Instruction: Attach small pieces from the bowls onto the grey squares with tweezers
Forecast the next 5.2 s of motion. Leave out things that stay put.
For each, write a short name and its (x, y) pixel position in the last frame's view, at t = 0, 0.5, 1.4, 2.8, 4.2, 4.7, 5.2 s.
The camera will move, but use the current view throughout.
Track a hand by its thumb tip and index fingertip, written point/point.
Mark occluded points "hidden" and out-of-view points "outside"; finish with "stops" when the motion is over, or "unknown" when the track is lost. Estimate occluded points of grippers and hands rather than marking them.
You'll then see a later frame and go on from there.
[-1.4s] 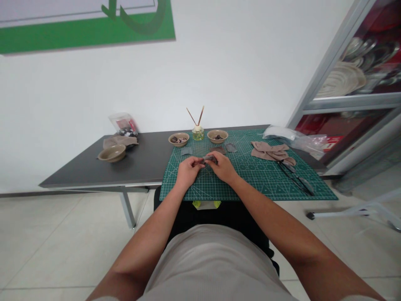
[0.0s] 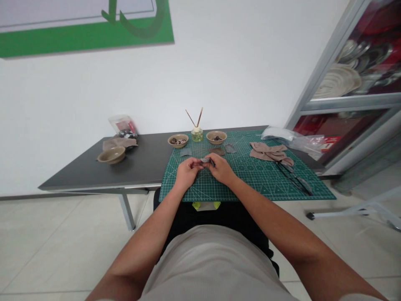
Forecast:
grey sandpaper square: (206, 161) (205, 160) (206, 161) (205, 162) (204, 179) (205, 181) (209, 171)
small dark brown piece: (200, 163) (200, 163) (201, 163) (200, 163) (202, 164) (204, 166) (204, 172)
left hand: (200, 167)/(201, 163) (199, 167)/(202, 164) (200, 166)/(201, 161) (200, 166)/(201, 161) (204, 164)/(200, 166) (205, 167)/(203, 167) (207, 177)/(209, 172)
right hand: (205, 163)/(205, 163) (205, 163)/(204, 163) (207, 162)/(204, 162) (205, 162)/(204, 162) (202, 171)/(202, 163) (208, 168)/(204, 167) (211, 161)/(207, 160)

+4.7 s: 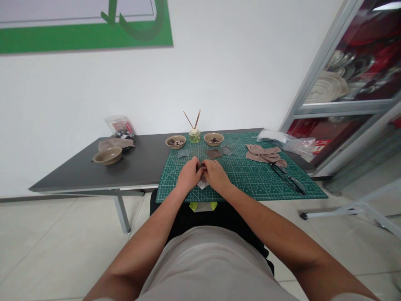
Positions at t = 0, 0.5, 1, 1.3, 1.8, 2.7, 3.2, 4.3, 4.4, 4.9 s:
grey sandpaper square: (202, 182) (207, 172) (204, 168) stops
left hand: (203, 168)/(201, 168) (204, 178)/(206, 173) (202, 173)/(204, 168) stops

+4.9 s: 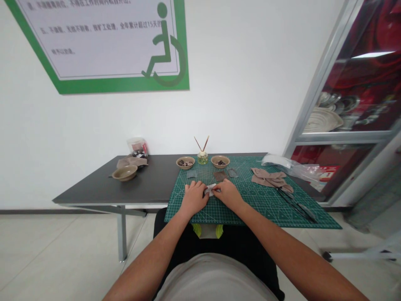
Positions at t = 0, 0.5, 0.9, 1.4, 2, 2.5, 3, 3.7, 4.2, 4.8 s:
grey sandpaper square: (211, 190) (211, 189) (210, 189) (209, 189) (210, 189) (208, 189) (215, 188) (207, 168) hidden hidden
small dark brown piece: (206, 192) (206, 192) (206, 192) (205, 192) (205, 192) (205, 190) (208, 190) (199, 187) (200, 188) (186, 183)
left hand: (208, 193)/(206, 192) (208, 193)/(206, 192) (208, 193)/(206, 191) (208, 193)/(206, 192) (208, 193)/(207, 192) (207, 192)/(207, 192) (209, 191)/(210, 188) (204, 187)/(202, 187) (203, 189)/(202, 189) (192, 181)/(189, 182)
right hand: (213, 191)/(212, 192) (213, 191)/(213, 191) (212, 190)/(213, 193) (212, 189)/(213, 190) (211, 190)/(212, 192) (210, 189)/(210, 190) (213, 192)/(212, 183) (211, 171)/(206, 168) (202, 179)/(202, 177) (190, 173)/(192, 175)

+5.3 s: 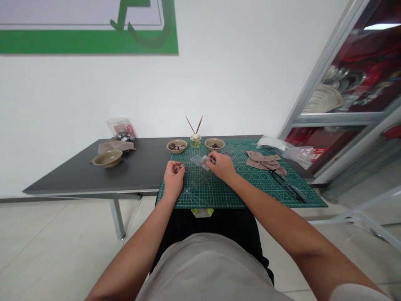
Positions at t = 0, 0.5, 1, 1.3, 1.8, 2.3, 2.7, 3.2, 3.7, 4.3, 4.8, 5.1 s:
grey sandpaper square: (204, 162) (205, 165) (215, 160) (205, 165) (201, 165) (200, 165) (200, 165) (200, 164) (200, 165) (197, 163) (198, 163) (200, 161)
small dark brown piece: (179, 167) (187, 166) (193, 163) (199, 165) (197, 167) (197, 166) (195, 166) stops
left hand: (184, 167)/(181, 165) (190, 167)/(191, 164) (198, 165)/(197, 165) (204, 166)/(202, 168) (202, 168)/(201, 169) (200, 168)/(200, 170) (199, 168)/(199, 169) (200, 167)/(200, 169) (200, 166)/(199, 168) (199, 167)/(198, 168) (197, 163)/(194, 163) (198, 165)/(196, 161)
right hand: (208, 160)/(208, 160) (208, 168)/(209, 168) (211, 163)/(211, 162) (208, 168)/(203, 162) (206, 171)/(200, 162) (205, 170)/(199, 162) (202, 169)/(196, 163) (203, 169)/(198, 162) (203, 168)/(200, 161) (202, 169)/(197, 162) (203, 169)/(200, 162) (205, 165)/(203, 159)

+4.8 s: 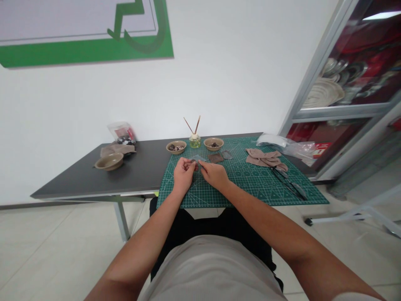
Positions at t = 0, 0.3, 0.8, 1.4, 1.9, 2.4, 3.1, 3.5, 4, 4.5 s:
left hand: (196, 163)/(192, 163) (197, 164)/(195, 160) (199, 168)/(198, 169) (198, 167)/(197, 167) (198, 168)/(197, 170) (198, 167)/(197, 168) (199, 167)/(195, 167) (198, 167)/(196, 169) (198, 167)/(195, 170) (197, 165)/(194, 166)

